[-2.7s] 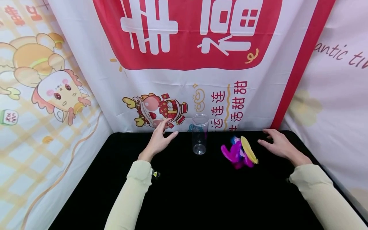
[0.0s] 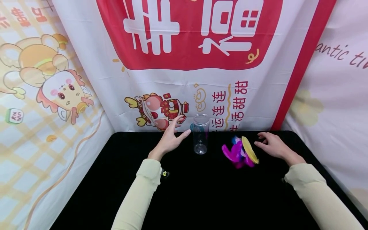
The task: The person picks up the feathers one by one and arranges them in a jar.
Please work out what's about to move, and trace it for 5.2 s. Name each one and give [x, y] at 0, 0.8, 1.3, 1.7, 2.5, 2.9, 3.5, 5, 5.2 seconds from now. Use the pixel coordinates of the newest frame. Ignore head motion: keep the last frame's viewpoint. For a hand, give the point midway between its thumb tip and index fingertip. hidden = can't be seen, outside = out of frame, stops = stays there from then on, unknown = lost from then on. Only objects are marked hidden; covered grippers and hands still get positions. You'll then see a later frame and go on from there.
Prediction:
left hand: [183, 122] [184, 122] [187, 122] [189, 121] [193, 123] [195, 123] [198, 122] [200, 121] [201, 121]
right hand: [253, 139] [249, 140] [247, 141] [247, 142] [246, 141] [246, 142] [245, 144] [245, 147] [245, 147]

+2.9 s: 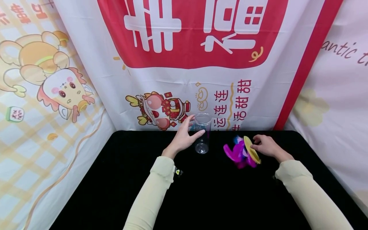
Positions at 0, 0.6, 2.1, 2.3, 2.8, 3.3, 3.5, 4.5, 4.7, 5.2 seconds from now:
right hand: [248, 142] [248, 144] [247, 147] [247, 147] [246, 149] [244, 148] stops

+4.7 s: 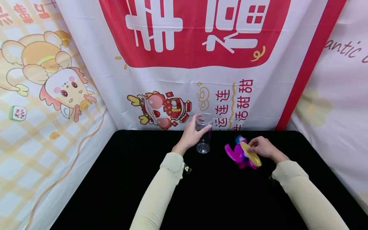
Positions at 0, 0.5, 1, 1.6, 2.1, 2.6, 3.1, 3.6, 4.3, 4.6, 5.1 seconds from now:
yellow feather: [251, 154] [250, 153] [250, 152] [250, 147] [252, 144] [251, 140] [248, 138] [246, 134] [243, 128] [242, 125] [239, 122]
right hand: [245, 150] [245, 149] [245, 146] [247, 141] [249, 139] [249, 135] [247, 132] [245, 129] [243, 123] [242, 120] [239, 117]

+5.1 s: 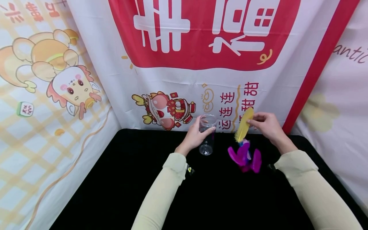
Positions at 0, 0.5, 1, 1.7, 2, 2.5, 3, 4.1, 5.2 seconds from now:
yellow feather: [244, 125] [242, 122] [241, 117] [239, 112] [236, 109] [233, 104] [228, 102] [220, 108] [213, 114]
right hand: [244, 120] [243, 117] [242, 112] [239, 106] [236, 103] [233, 99] [229, 97] [221, 104] [212, 112]

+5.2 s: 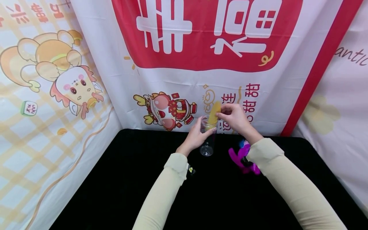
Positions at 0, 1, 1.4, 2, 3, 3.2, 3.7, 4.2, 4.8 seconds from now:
yellow feather: [214, 115] [209, 142] stops
right hand: [213, 113] [209, 117] [210, 116] [215, 117] [222, 124] [224, 126] [227, 131] [230, 137] [231, 143]

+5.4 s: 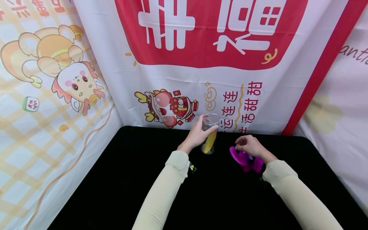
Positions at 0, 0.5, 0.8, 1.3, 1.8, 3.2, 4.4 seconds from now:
magenta feather: [236, 157] [236, 157] [236, 157] [236, 157] [236, 158] [232, 157] [231, 149]

